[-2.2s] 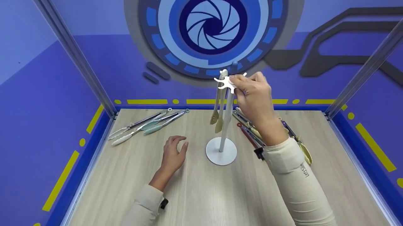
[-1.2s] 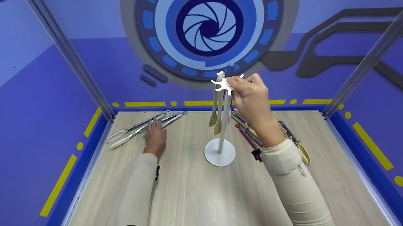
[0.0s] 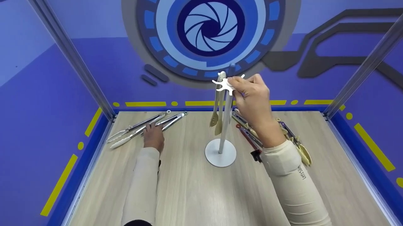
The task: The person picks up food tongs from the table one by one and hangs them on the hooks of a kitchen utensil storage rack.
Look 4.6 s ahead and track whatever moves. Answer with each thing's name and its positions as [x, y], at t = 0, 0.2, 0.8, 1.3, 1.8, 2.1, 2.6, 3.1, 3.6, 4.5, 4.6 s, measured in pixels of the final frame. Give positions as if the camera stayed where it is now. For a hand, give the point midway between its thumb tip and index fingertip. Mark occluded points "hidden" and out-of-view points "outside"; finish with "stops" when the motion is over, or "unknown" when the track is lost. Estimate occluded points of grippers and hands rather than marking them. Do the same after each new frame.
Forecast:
teal-tipped steel tongs: [165, 124] [165, 124] [166, 127] [168, 127] [172, 124] [171, 124] [173, 125] [178, 121] [184, 118] [197, 109] [199, 109]
left hand: [164, 132] [165, 133] [167, 133] [168, 136] [172, 138] [172, 139] [175, 140] [179, 137] [185, 134] [198, 126] [199, 126]

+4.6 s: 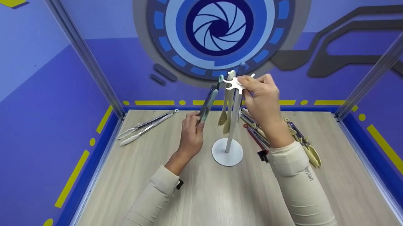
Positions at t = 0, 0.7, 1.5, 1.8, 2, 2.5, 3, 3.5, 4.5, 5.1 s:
teal-tipped steel tongs: [206, 107] [207, 107] [207, 107] [207, 108] [208, 107] [210, 110] [217, 110] [220, 111] [224, 105] [224, 105]
left hand: [206, 125] [206, 125] [208, 126] [207, 125] [207, 126] [211, 128] [218, 128] [221, 129] [195, 141] [190, 143]

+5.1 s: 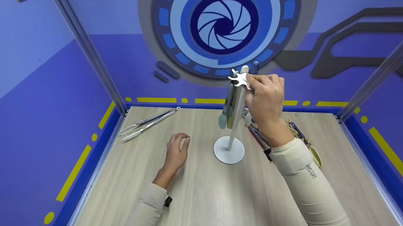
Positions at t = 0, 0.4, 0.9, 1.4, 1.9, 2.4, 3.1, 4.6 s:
white-tipped steel tongs: [149, 123] [149, 123] [149, 123] [149, 123] [149, 123] [149, 124] [152, 130] [163, 126]
left hand: [192, 140] [189, 141] [187, 140] [172, 135] [157, 128] [152, 127] [155, 133] [163, 131]

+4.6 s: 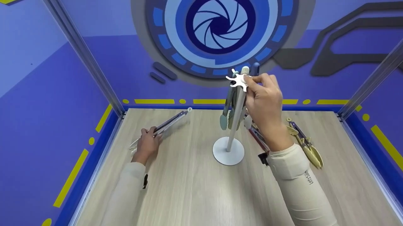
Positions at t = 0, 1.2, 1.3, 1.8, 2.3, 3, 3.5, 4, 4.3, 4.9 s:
white-tipped steel tongs: [160, 129] [178, 117] [180, 117] [188, 114] [197, 113] [201, 111] [202, 111] [208, 114] [211, 115] [219, 114]
left hand: [162, 133] [180, 123] [181, 123] [190, 120] [198, 120] [202, 119] [203, 119] [208, 123] [212, 124] [219, 124]

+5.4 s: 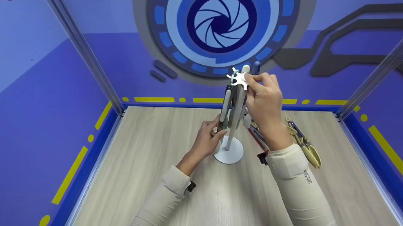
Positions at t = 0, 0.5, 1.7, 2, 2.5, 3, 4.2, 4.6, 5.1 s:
white-tipped steel tongs: [224, 114] [225, 113] [222, 131] stops
red-tipped steel tongs: [259, 139] [259, 139] [259, 139] [259, 139] [259, 139] [259, 139] [264, 149] stops
left hand: [225, 124] [224, 125] [216, 116] [231, 96] [249, 83] [250, 82] [251, 83] [246, 83] [246, 83]
right hand: [247, 81] [246, 81] [276, 120] [279, 138] [277, 148] [281, 148] [268, 148] [263, 142] [263, 143]

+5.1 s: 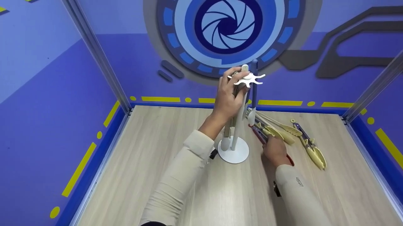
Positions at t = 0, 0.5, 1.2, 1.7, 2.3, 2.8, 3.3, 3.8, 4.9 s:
red-tipped steel tongs: [266, 142] [267, 141] [267, 142] [267, 141] [269, 136] [273, 130] [274, 119] [272, 113] [273, 105]
right hand: [268, 144] [267, 145] [267, 144] [267, 143] [273, 140] [277, 134] [276, 123] [273, 116] [274, 108]

